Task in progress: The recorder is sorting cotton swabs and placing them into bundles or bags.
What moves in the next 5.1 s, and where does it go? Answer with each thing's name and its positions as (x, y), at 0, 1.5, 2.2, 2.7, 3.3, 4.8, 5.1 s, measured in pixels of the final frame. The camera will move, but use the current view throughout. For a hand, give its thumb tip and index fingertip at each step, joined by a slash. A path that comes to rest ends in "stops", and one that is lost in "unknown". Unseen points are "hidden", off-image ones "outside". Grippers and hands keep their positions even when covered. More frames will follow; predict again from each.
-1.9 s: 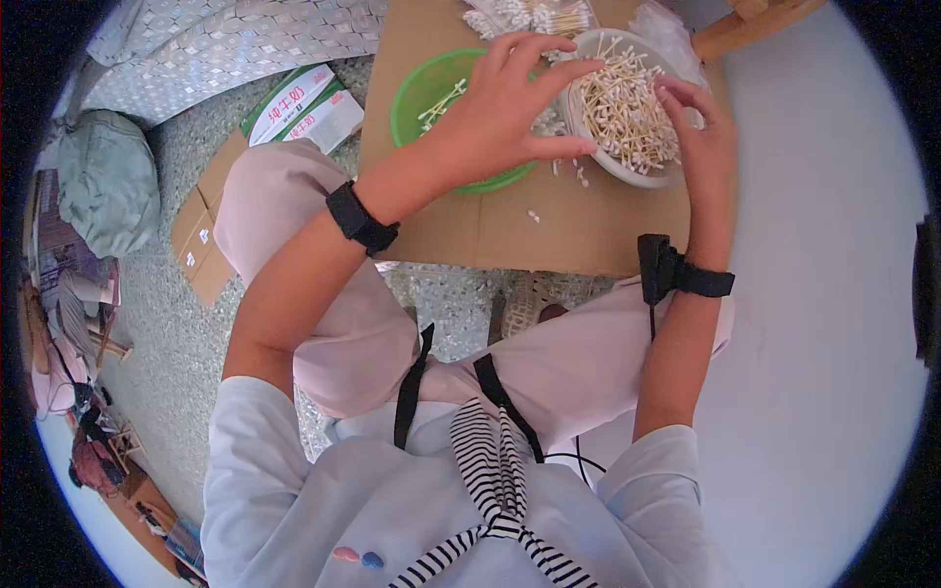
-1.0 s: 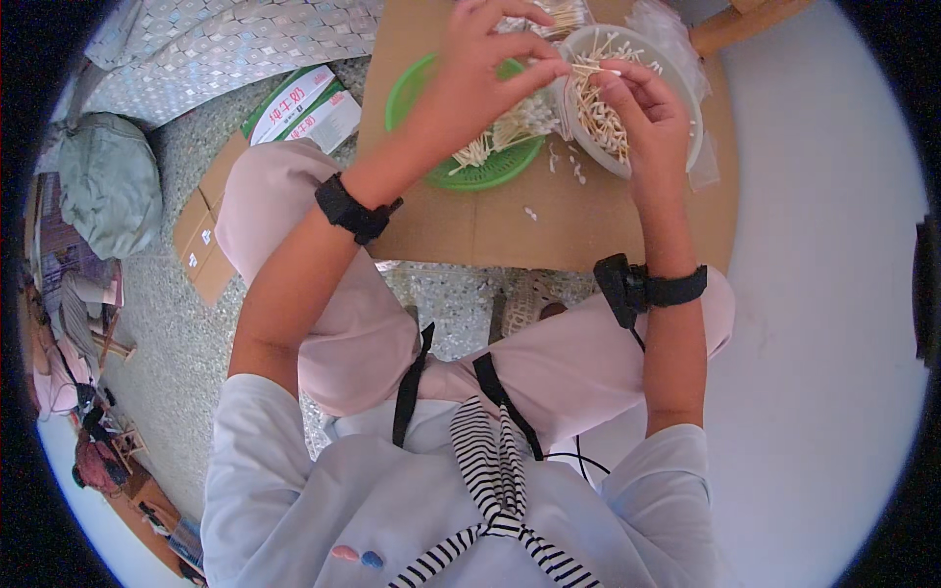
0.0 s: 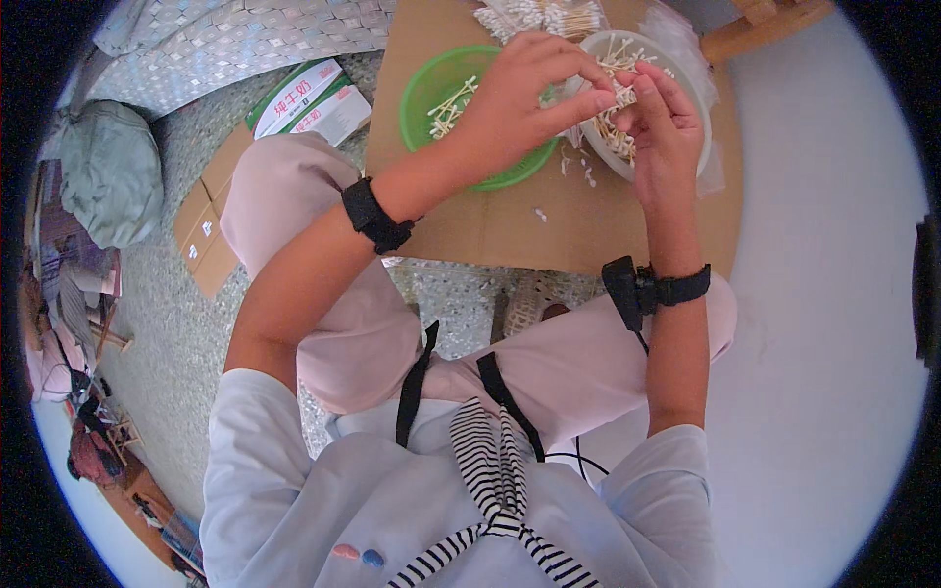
left hand: (599, 107)/(602, 89) (554, 129)/(570, 71) (577, 152)/(608, 76) (578, 153)/(610, 85) (580, 150)/(609, 66) unknown
right hand: (640, 81)/(627, 71) (596, 90)/(575, 96) (632, 112)/(636, 105) (635, 122)/(641, 110) (658, 91)/(665, 87) (667, 91)/(678, 77) (624, 106)/(661, 73)

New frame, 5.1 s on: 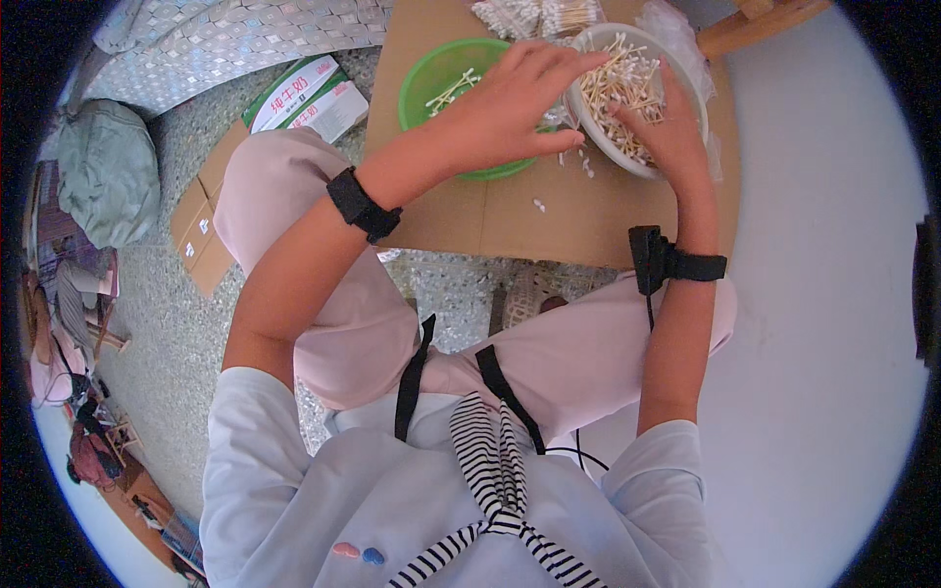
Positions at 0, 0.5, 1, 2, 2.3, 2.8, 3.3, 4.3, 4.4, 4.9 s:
heap of loose cotton swabs: (622, 97) (616, 88) (621, 95) (642, 103) (624, 102) stops
right hand: (622, 101)/(659, 69) (611, 108)/(645, 64) (631, 97)/(648, 75) (706, 74)/(681, 68) (636, 86)/(647, 67) (644, 83)/(651, 69) (634, 92)/(637, 82) (638, 79)/(635, 67) (631, 90)/(630, 81) (619, 107)/(619, 97)

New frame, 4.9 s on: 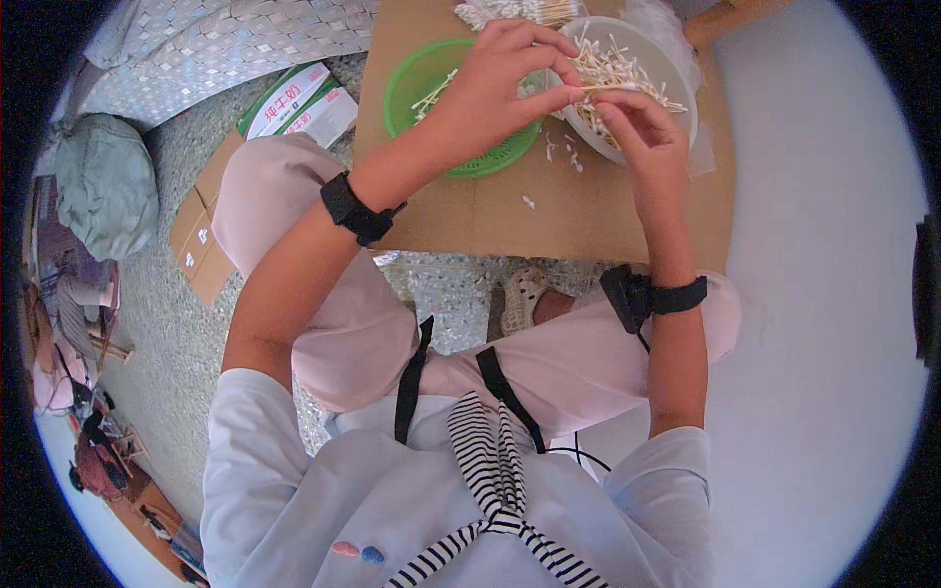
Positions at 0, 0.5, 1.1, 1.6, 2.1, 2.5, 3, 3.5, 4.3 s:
clear plastic bag of cotton swabs: (534, 114) (534, 114) (534, 114) (534, 114) (534, 114) (534, 114) (534, 114) (539, 107) (523, 99)
wooden cotton swab: (595, 88) (589, 88) (577, 77) (564, 78) (600, 77) (602, 79) (619, 84) hidden hidden
left hand: (571, 98)/(561, 81) (567, 108)/(558, 92) (559, 98)/(558, 68) (559, 71)/(543, 62) (568, 86)/(578, 72) (570, 82)/(565, 68) (552, 104)/(557, 57) (544, 120)/(549, 80) (567, 124)/(579, 39)
right hand: (604, 106)/(605, 95) (602, 97)/(599, 88) (604, 94)/(592, 89) (563, 116)/(552, 115) (626, 97)/(614, 80) (625, 93)/(616, 78) (642, 89)/(642, 67) (575, 104)/(577, 92) (613, 107)/(616, 93)

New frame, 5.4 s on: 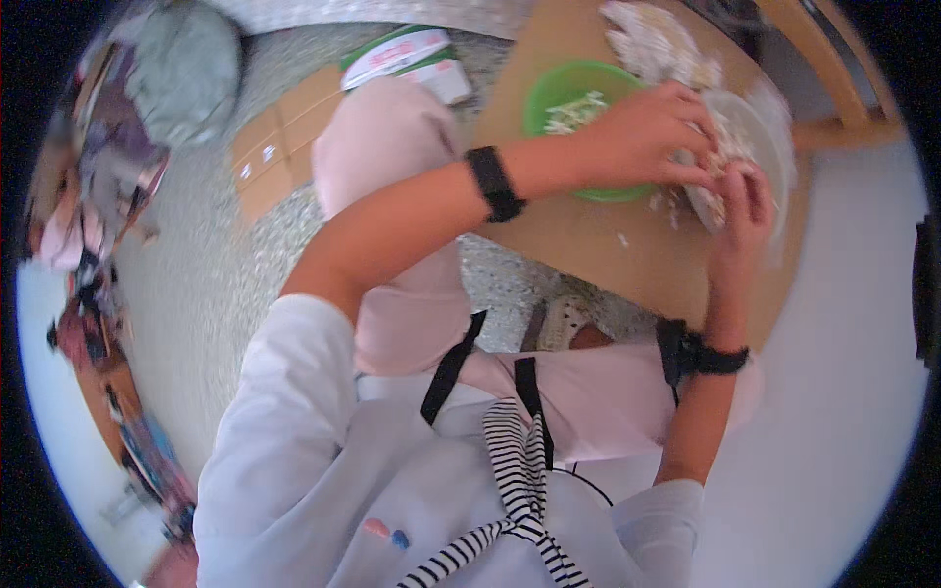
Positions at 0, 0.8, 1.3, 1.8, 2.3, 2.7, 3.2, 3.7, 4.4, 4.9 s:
wooden cotton swab: hidden (749, 171) (777, 187) hidden hidden hidden (784, 185) hidden hidden (716, 155)
left hand: (701, 191)/(701, 170) (726, 183)/(725, 170) (748, 192)/(743, 172) (753, 186)/(745, 162) (759, 185)/(753, 165) (763, 170)/(759, 156) (768, 197)/(759, 171) (741, 199)/(730, 171) (693, 203)/(697, 180) (709, 154)/(701, 139)
right hand: (727, 173)/(728, 164) (774, 198)/(778, 177) (781, 207)/(780, 188) (788, 193)/(790, 180) (799, 192)/(790, 187) (796, 191)/(784, 187) (798, 195)/(790, 186) (773, 204)/(758, 213) (729, 171)/(720, 160) (721, 172)/(721, 164)

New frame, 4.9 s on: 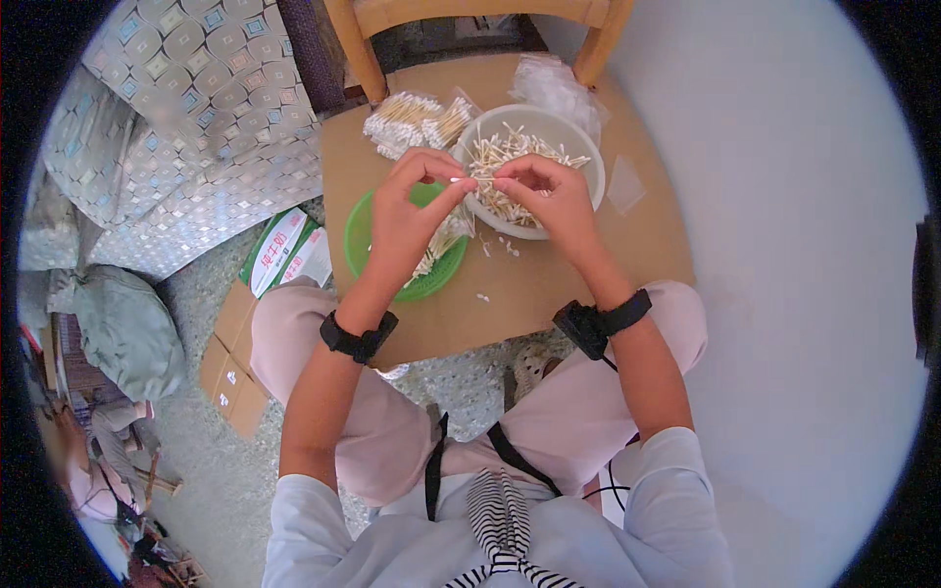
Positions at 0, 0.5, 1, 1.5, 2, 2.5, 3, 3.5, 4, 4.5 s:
clear plastic bag of cotton swabs: (451, 229) (451, 229) (441, 219) (446, 220) (440, 207) (433, 211) (438, 219) stops
wooden cotton swab: (482, 179) (513, 175) hidden hidden hidden hidden hidden hidden hidden hidden
wooden cotton swab: hidden hidden hidden hidden hidden hidden (555, 143) (488, 169) (476, 171) (480, 168)
left hand: (469, 188)/(456, 183) (471, 229)/(457, 138) (471, 237)/(470, 167) (465, 221)/(463, 160) (448, 182)/(437, 140) (453, 185)/(451, 156) (425, 157)/(430, 141) (470, 193)/(471, 184) (458, 181)/(455, 176) (465, 191)/(469, 185)
right hand: (500, 185)/(500, 177) (520, 185)/(514, 170) (472, 220)/(470, 205) (478, 198)/(464, 179) (480, 208)/(469, 183) (519, 186)/(510, 162) (545, 153)/(550, 143) (504, 174)/(502, 164) (498, 179)/(496, 172) (508, 171)/(500, 156)

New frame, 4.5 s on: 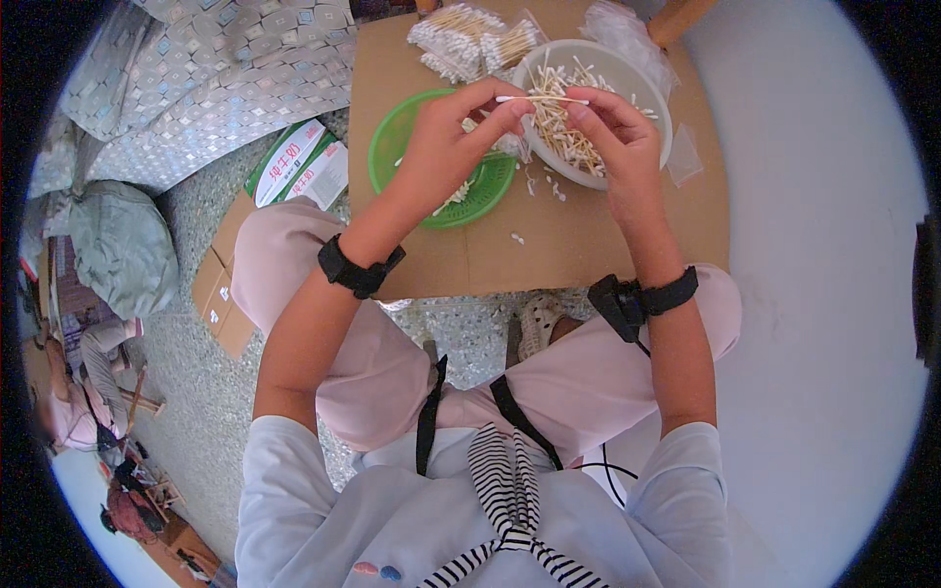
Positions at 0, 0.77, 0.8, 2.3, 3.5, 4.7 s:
heap of loose cotton swabs: (573, 115) (573, 115) (573, 115) (570, 106) (590, 119) (592, 92)
left hand: (522, 120)/(525, 114) (530, 154)/(533, 73) (531, 154)/(535, 76) (532, 115)/(502, 33) (522, 118)/(533, 80) (539, 129)/(550, 96)
right hand: (574, 108)/(565, 92) (548, 132)/(540, 118) (546, 135)/(537, 121) (578, 135)/(591, 95) (635, 94)/(631, 74) (586, 115)/(616, 85)

